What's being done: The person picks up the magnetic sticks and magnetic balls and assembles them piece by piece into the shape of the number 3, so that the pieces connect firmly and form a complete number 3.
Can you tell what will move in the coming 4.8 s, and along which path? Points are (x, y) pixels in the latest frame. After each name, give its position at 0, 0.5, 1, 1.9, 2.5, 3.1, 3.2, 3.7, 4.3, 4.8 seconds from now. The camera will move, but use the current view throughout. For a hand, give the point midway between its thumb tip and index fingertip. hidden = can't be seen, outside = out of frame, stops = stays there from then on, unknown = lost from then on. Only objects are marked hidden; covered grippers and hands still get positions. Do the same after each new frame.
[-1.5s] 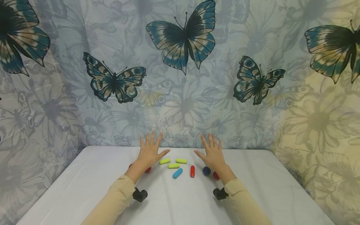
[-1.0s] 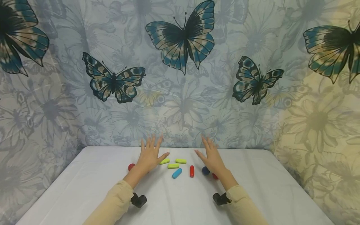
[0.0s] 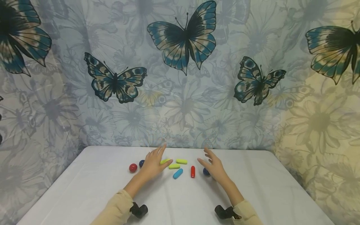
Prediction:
left hand: (174, 153) (175, 157) (177, 160) (180, 167) (183, 170) (184, 175) stops
right hand: (206, 153) (205, 161) (206, 165) (207, 171) stops

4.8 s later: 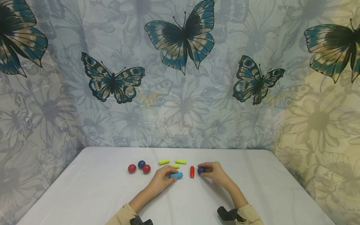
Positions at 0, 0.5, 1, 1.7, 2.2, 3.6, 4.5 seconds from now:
dark blue magnetic ball: (201, 171) (201, 170) (201, 170) (198, 167) (193, 170) (191, 177) (190, 180)
right hand: (204, 171) (204, 171) (204, 170) (202, 167) (196, 170) (195, 178) (193, 181)

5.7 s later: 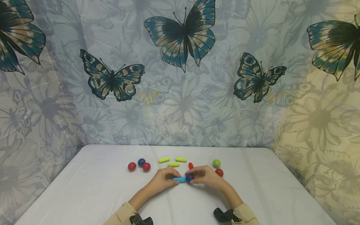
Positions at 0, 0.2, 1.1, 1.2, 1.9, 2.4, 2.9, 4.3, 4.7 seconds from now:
left hand: (184, 181) (184, 180) (183, 175) (182, 172) (163, 158) (153, 156) (145, 157) (138, 163) (139, 161)

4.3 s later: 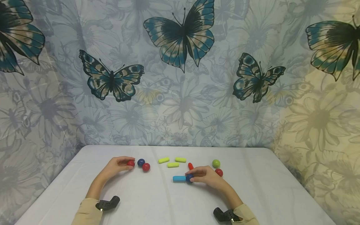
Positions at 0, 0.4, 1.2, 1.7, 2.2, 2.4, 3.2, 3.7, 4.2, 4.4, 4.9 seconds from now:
red magnetic ball: (131, 164) (133, 161) (145, 161) (152, 164) (157, 166) (159, 168) (166, 173) (168, 175) stops
left hand: (138, 163) (139, 161) (152, 162) (158, 164) (165, 168) (166, 169) (173, 174) (175, 177) stops

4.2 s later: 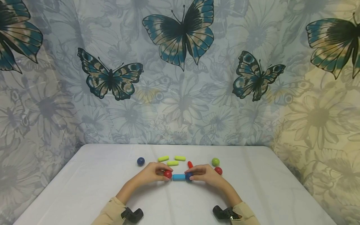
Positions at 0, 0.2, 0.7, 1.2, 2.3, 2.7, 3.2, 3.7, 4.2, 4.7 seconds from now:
left hand: (175, 176) (176, 177) (176, 177) (176, 178) (183, 175) stops

